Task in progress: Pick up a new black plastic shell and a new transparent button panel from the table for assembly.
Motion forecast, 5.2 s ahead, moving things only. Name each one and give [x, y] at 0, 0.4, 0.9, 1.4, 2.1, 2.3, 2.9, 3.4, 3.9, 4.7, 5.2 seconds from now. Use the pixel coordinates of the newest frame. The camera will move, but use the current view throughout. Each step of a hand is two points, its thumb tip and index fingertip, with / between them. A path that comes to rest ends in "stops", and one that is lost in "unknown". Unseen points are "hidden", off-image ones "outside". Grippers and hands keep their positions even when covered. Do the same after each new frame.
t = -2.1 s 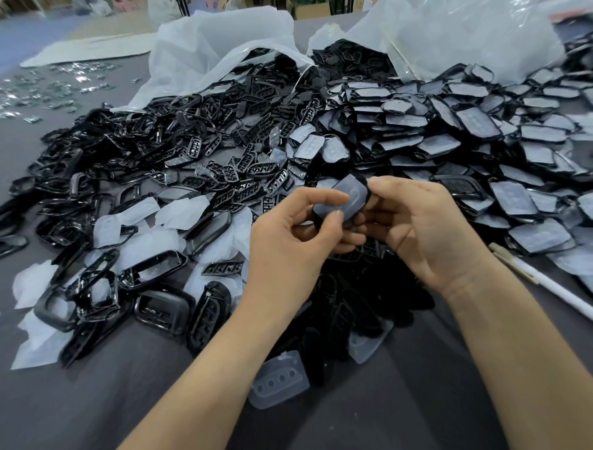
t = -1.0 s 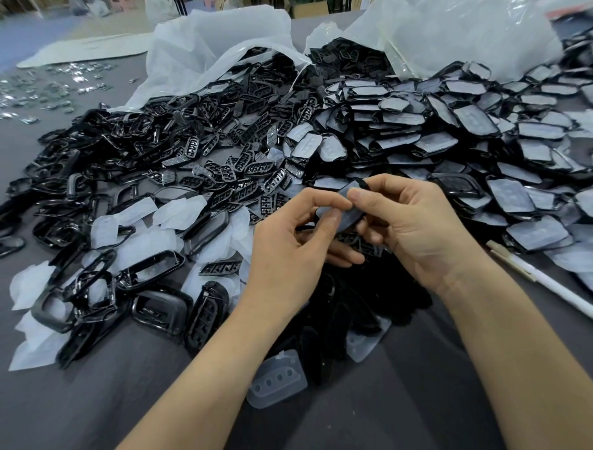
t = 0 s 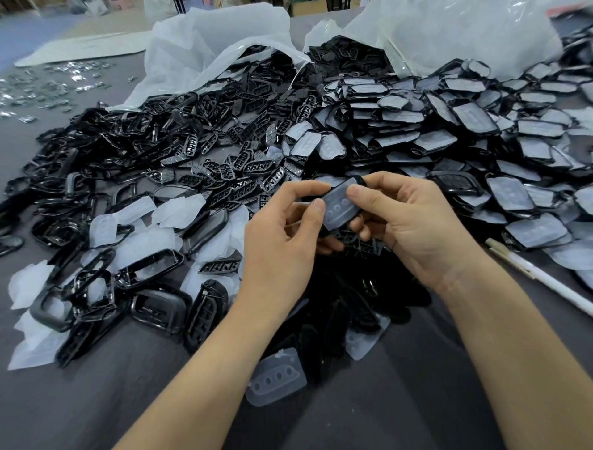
left hand: [321, 202]/[334, 191] [318, 200]/[332, 191] [318, 202]/[331, 191] [326, 205]/[343, 192] [321, 199]/[338, 187] [322, 200]/[340, 189] [325, 202]/[340, 190] [325, 201]/[349, 207] [330, 196]/[330, 189] [336, 213]/[348, 206] [327, 202]/[342, 198]
right hand: [347, 188]/[347, 193] [351, 181]/[343, 195] [350, 188]/[346, 195] [354, 181]/[354, 198] [361, 176]/[345, 192] [363, 190]/[353, 196] [356, 190]/[351, 195] [360, 181]/[349, 178] [372, 179]/[362, 161] [371, 180]/[373, 175] [358, 192]/[353, 181]

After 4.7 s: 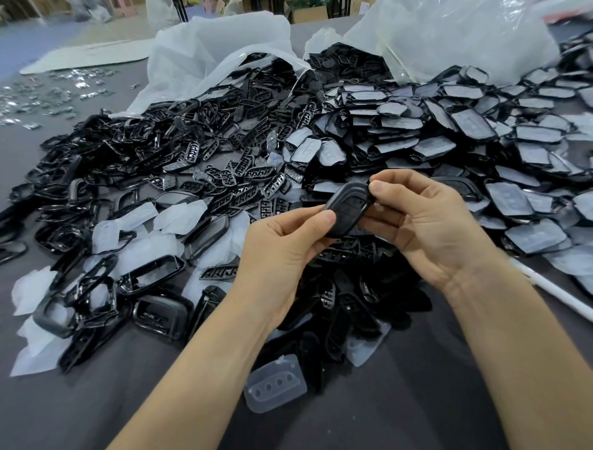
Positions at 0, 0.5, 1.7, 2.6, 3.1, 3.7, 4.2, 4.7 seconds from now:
black key shell with translucent pad: [347, 208] [343, 203] [338, 209] [332, 211] [333, 212] [336, 223] [339, 216] [334, 219]
left hand: [335, 220]/[347, 213] [327, 209]/[342, 205] [326, 209]/[341, 211] [323, 212]/[328, 181] [328, 219]/[331, 206] [329, 226]/[330, 224] [329, 219]/[338, 217] [320, 210]/[332, 214]
right hand: [370, 188]/[373, 182] [357, 200]/[352, 189] [353, 204]/[351, 203] [344, 205]/[340, 195] [339, 211]/[339, 198] [334, 223]/[340, 216] [343, 221]/[346, 208] [348, 202]/[335, 210]

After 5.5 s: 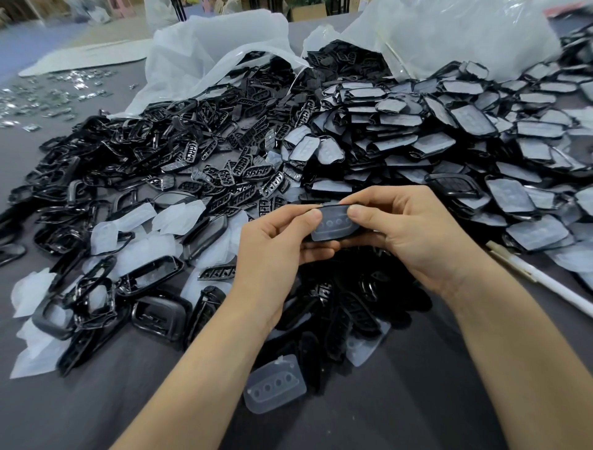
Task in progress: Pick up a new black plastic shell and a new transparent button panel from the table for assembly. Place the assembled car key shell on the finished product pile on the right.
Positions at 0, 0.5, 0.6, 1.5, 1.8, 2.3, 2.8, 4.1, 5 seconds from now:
black key shell with translucent pad: [334, 222] [333, 219] [333, 220] [327, 222] [332, 222] [338, 221] [345, 210] [344, 199] [355, 209]
left hand: [319, 211]/[340, 212] [314, 205]/[332, 211] [317, 207]/[334, 213] [321, 210]/[323, 217] [325, 212]/[326, 209] [334, 224]/[352, 218] [345, 228]/[346, 197] [313, 201]/[324, 180] [346, 222]/[359, 178]
right hand: [346, 210]/[336, 210] [345, 203]/[335, 209] [344, 206]/[336, 209] [347, 199]/[327, 202] [345, 206]/[337, 209] [354, 200]/[344, 204] [366, 188]/[354, 190] [373, 178]/[363, 171] [355, 188]/[342, 186]

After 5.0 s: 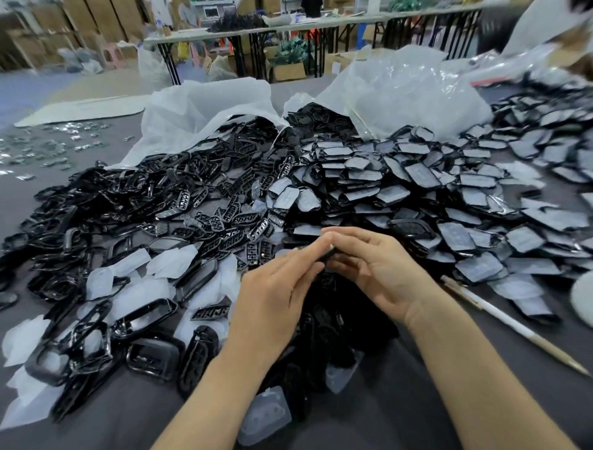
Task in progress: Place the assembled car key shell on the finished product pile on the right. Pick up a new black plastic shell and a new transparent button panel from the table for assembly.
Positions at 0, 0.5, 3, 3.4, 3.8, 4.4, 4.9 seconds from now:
black key shell with translucent pad: [329, 252] [427, 237] hidden hidden hidden hidden hidden
glossy black shell frame: hidden hidden hidden hidden hidden [280, 220] [292, 223]
black button panel insert: hidden hidden hidden hidden hidden [236, 218] [209, 222]
left hand: [322, 263]/[330, 228] [303, 263]/[285, 224] [212, 198]/[205, 184] [200, 173]/[205, 165] [202, 191]/[206, 184] [231, 231]/[237, 211] [206, 229]/[215, 202]
right hand: [328, 235]/[318, 232] [433, 232]/[438, 219] [212, 135]/[210, 129] [220, 254]/[215, 244] [221, 249]/[217, 234] [282, 212]/[280, 211] [291, 217]/[301, 205]

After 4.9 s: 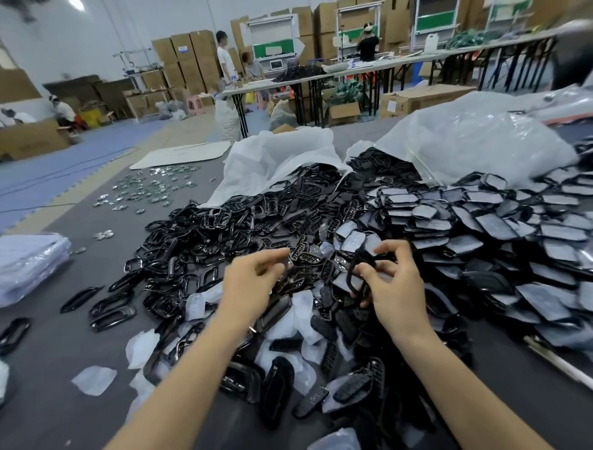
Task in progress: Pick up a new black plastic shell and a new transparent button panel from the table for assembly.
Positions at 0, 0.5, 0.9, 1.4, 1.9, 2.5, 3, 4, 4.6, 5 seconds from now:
glossy black shell frame: [361, 269] [337, 277] [338, 280] [340, 276] [336, 285] [345, 284] [337, 285] stops
black button panel insert: [285, 263] hidden hidden hidden hidden [366, 273] [362, 273] [361, 273] [356, 272] [354, 278]
left hand: [282, 269]/[291, 246] [323, 286]/[330, 278] [312, 288]/[333, 284] [323, 280]/[330, 273] [331, 282]/[346, 278] [337, 284]/[350, 282] [331, 279]/[345, 281] [329, 281]/[344, 290] [326, 280]/[344, 280] [328, 281]/[345, 282]
right hand: [360, 263]/[370, 253] [338, 271]/[340, 262] [347, 276]/[338, 272] [351, 295]/[340, 298] [362, 290]/[356, 294] [364, 278]/[363, 275] [360, 285]/[360, 274] [364, 276]/[358, 274] [362, 278]/[349, 271] [359, 283]/[352, 279]

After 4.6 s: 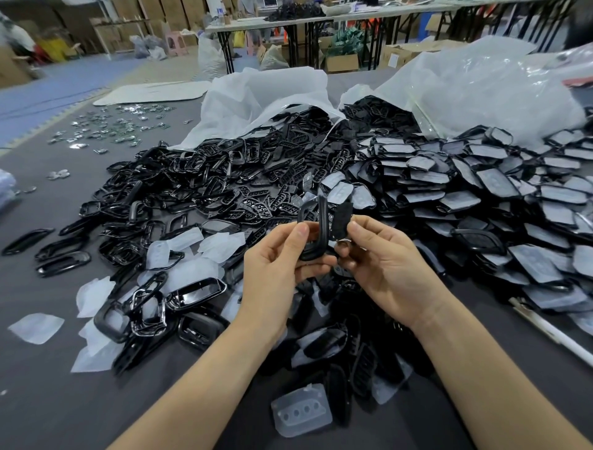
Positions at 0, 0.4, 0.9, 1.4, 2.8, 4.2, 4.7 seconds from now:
glossy black shell frame: [313, 228] [314, 231] [311, 231] [312, 231] [315, 233] [332, 232] [341, 240]
black button panel insert: [341, 220] [338, 227] [358, 220] [360, 219] [356, 220] [334, 226] [343, 235]
left hand: [306, 225]/[326, 226] [308, 227]/[327, 229] [302, 226]/[319, 231] [306, 227]/[322, 233] [310, 229]/[324, 236] [326, 242]/[329, 238] [326, 242]/[332, 232]
right hand: [347, 226]/[333, 219] [343, 232]/[335, 228] [360, 220]/[361, 226] [361, 221]/[361, 226] [360, 223]/[353, 224] [336, 240]/[330, 240] [336, 244]/[342, 237]

